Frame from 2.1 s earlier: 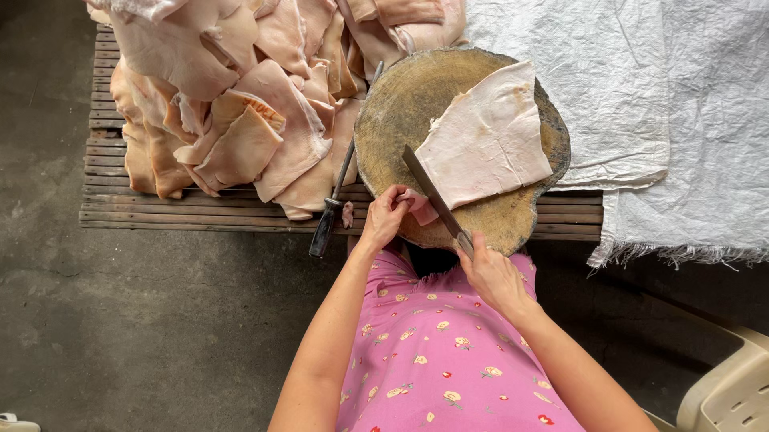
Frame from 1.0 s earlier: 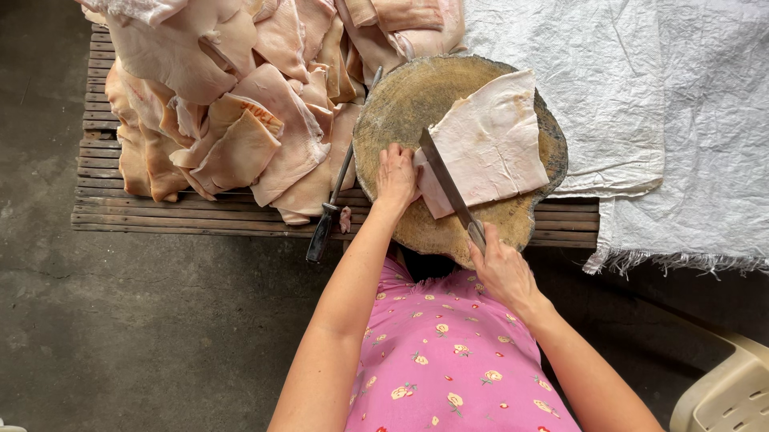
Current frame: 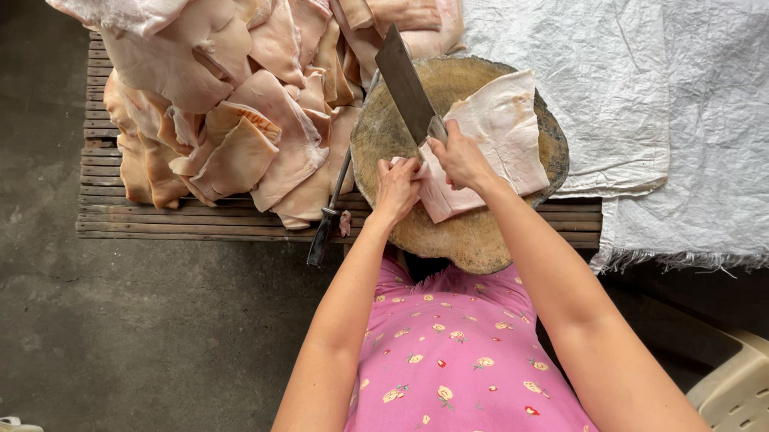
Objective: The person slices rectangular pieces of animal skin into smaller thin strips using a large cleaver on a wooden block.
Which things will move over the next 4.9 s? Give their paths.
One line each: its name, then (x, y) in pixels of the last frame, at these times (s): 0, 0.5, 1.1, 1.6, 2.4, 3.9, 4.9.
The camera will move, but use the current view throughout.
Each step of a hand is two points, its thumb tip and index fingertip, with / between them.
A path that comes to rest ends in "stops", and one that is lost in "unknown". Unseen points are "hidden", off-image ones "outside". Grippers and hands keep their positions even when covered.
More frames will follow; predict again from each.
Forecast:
large steel cleaver: (411, 94) (457, 204) (426, 157) (447, 131) (439, 127) (469, 199) (476, 110)
thin strip of skin: hidden (428, 195) (429, 199) (391, 176) hidden hidden hidden
skin strip with pointed tip: hidden hidden hidden hidden hidden (450, 174) (422, 146)
left hand: (421, 182)/(419, 171) (410, 191)/(416, 181) (410, 193)/(417, 181) (377, 154)/(374, 131) (433, 154)/(422, 152) (423, 171)/(433, 156) (395, 137)/(398, 95)
right hand: (432, 142)/(445, 139) (484, 261)/(497, 242) (449, 212)/(463, 197) (468, 190)/(484, 174) (456, 185)/(472, 172) (492, 258)/(507, 238) (493, 175)/(507, 166)

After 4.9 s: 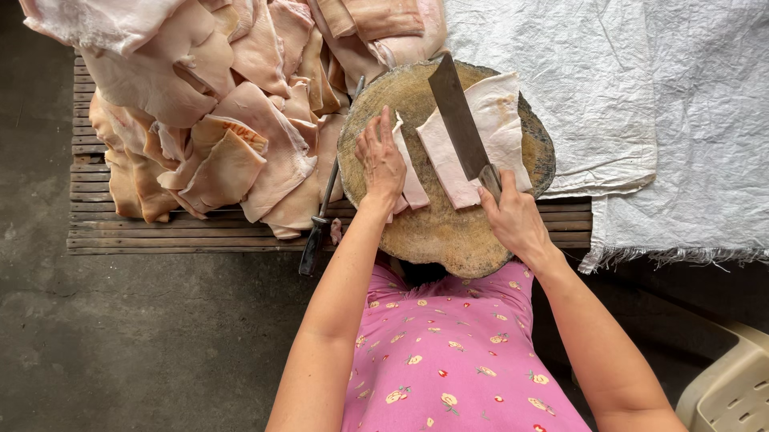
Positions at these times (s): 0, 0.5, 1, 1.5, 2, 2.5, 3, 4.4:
large steel cleaver: (461, 125) (458, 156) (428, 103) (450, 68) (471, 196) (440, 139) (439, 105) (446, 158)
flat slab of pale skin: (487, 138) (487, 138) (487, 138) (487, 138) (487, 138) (487, 138) (487, 138) (459, 152)
skin strip with pointed tip: (407, 166) (401, 151) stops
long strip of skin: hidden hidden hidden (446, 174) (444, 180) (442, 178) (368, 148) (353, 146)
left hand: (384, 151)/(385, 110) (431, 154)/(422, 133) (432, 154)/(421, 138) (427, 156)/(427, 142) (421, 167)/(431, 155) (420, 174)/(428, 156) (358, 140)/(363, 135) (417, 153)/(408, 119)
right hand: (482, 189)/(496, 178) (476, 217)/(495, 198) (447, 159)/(463, 144) (472, 130)/(483, 126) (499, 257)/(514, 234) (462, 198)/(478, 182) (461, 159)/(474, 155) (462, 218)/(478, 199)

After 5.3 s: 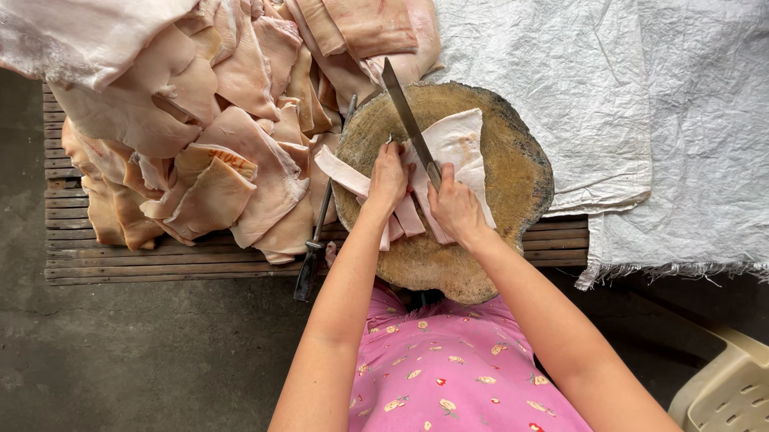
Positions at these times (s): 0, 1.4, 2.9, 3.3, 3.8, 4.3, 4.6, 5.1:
large steel cleaver: (410, 124) (448, 215) (435, 207) (439, 221) (431, 180) (450, 195) (467, 190) (401, 184)
flat slab of pale skin: (454, 166) (454, 188) stops
honing steel with black handle: (321, 220) (321, 220) (321, 220) (321, 220) (321, 220) (331, 198) (331, 223) (331, 223)
long strip of skin: (342, 173) (342, 173) (342, 173) (342, 173) (342, 173) (342, 173) (342, 173) (311, 193)
long strip of skin: hidden (427, 215) (397, 210) (406, 215) (389, 206) (380, 200) stops
left hand: (409, 166)/(401, 149) (400, 195)/(413, 184) (401, 221)/(400, 201) (412, 223)/(408, 207) (387, 193)/(384, 180) (326, 203)/(311, 191) (330, 205)/(305, 195) (331, 207)/(310, 200)
right hand: (431, 186)/(446, 173) (477, 274)/(491, 252) (445, 271)/(459, 255) (459, 283)/(476, 261) (444, 240)/(462, 225) (461, 254)/(474, 239) (475, 252)/(487, 239) (420, 252)/(436, 232)

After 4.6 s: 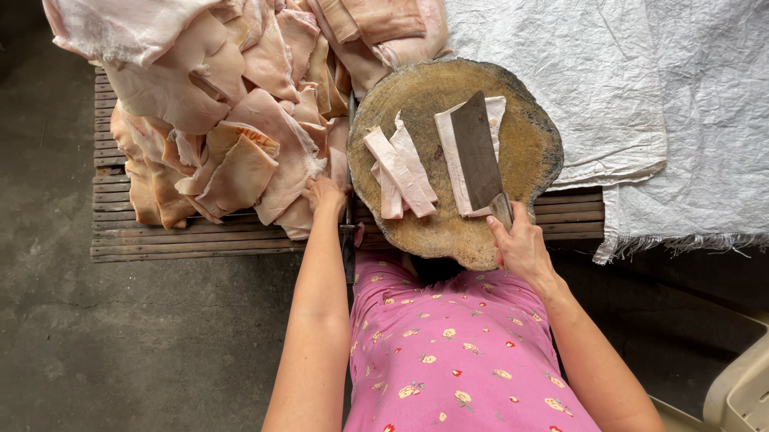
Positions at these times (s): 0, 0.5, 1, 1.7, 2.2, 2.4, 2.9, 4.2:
large steel cleaver: (479, 158) (415, 154) (414, 164) (416, 166) (436, 146) (481, 151) (500, 150) (499, 178)
long strip of skin: (338, 168) (317, 175) (319, 176) (328, 161) (376, 158) (391, 161) (396, 165) (396, 165)
left hand: (345, 189)/(322, 181) (346, 190)/(326, 185) (347, 182)/(322, 186) (331, 161)/(332, 172) (377, 133)/(369, 124) (407, 157)/(382, 123) (451, 176)/(435, 146) (466, 173)/(467, 137)
right hand: (490, 218)/(501, 208) (435, 219)/(450, 201) (435, 224)/(450, 207) (438, 229)/(455, 209) (451, 212)/(465, 198) (489, 214)/(505, 203) (504, 210)/(523, 194) (509, 243)/(527, 223)

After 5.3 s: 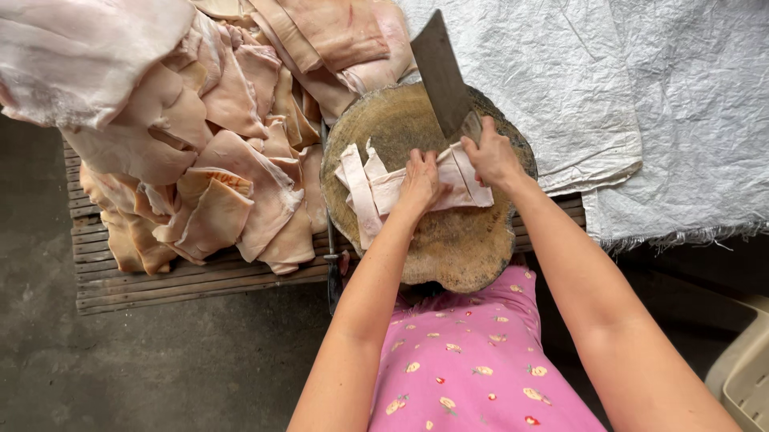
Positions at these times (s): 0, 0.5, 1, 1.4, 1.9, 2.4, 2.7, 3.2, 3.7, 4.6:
large steel cleaver: (445, 82) (469, 193) (451, 154) (470, 159) (456, 203) (438, 152) (424, 92) (447, 171) (468, 177) (443, 200)
flat slab of pale skin: (433, 184) (421, 192) (416, 199) (424, 189) (420, 193) (417, 194) (419, 200) (403, 207) (437, 202) (438, 198)
left hand: (446, 196)/(434, 164) (430, 189)/(432, 175) (431, 195)/(436, 189) (432, 174)/(423, 160) (427, 172)/(432, 161) (429, 178)/(432, 164) (437, 184)/(430, 169) (399, 184)/(394, 184) (420, 189)/(407, 164) (412, 175)/(412, 170)
right hand: (465, 147)/(479, 139) (495, 251)/(508, 232) (471, 209)/(486, 196) (487, 234)/(503, 213) (473, 267)/(491, 245) (458, 217)/(474, 198) (447, 154)/(462, 135) (474, 229)/(488, 211) (485, 236)/(503, 221) (465, 255)/(482, 240)

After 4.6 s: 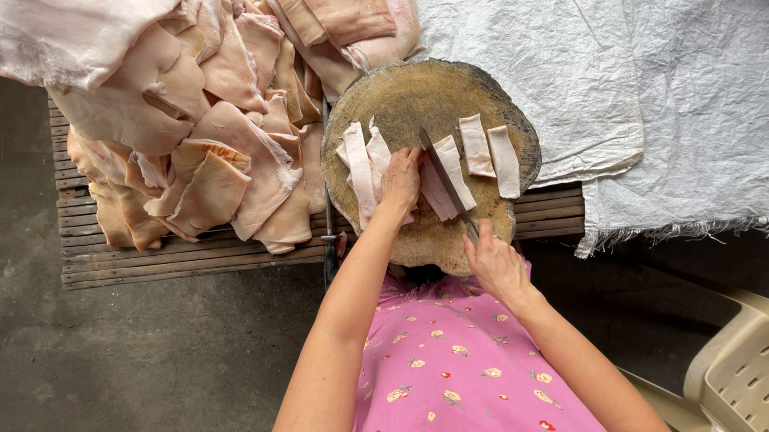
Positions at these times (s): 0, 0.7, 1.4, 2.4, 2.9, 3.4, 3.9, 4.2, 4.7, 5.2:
large steel cleaver: (447, 184) (401, 78) (461, 213) (457, 130) (450, 168) (524, 167) (458, 173) (505, 172) (518, 170) (532, 158)
tapered strip of skin: (505, 161) (505, 161) (505, 161) (505, 161) (505, 161) (511, 162) (452, 178) (446, 195) (463, 194) (490, 146)
rectangular strip of skin: (476, 146) (476, 146) (476, 146) (476, 146) (476, 146) (478, 143) (417, 185) (412, 201) (429, 210) (429, 210)
wide strip of skin: hidden hidden (448, 180) (448, 180) (422, 176) (407, 163) stops
pinkish strip of skin: hidden hidden (435, 197) (384, 172) (390, 187) (375, 194) hidden hidden hidden hidden
left hand: (415, 158)/(415, 153) (418, 170)/(421, 154) (411, 175)/(418, 168) (364, 159)/(367, 141) (385, 137)/(386, 105) (483, 159)/(479, 128) (423, 129)/(418, 110) (429, 173)/(418, 144) (416, 206)/(415, 189) (454, 149)/(452, 146)
right hand: (467, 240)/(484, 225) (423, 135)/(437, 129) (489, 269)/(504, 252) (473, 195)/(487, 183) (466, 224)/(478, 210) (522, 226)/(539, 216) (478, 225)/(488, 208) (503, 234)/(523, 213) (516, 238)/(535, 216) (529, 219)/(544, 210)

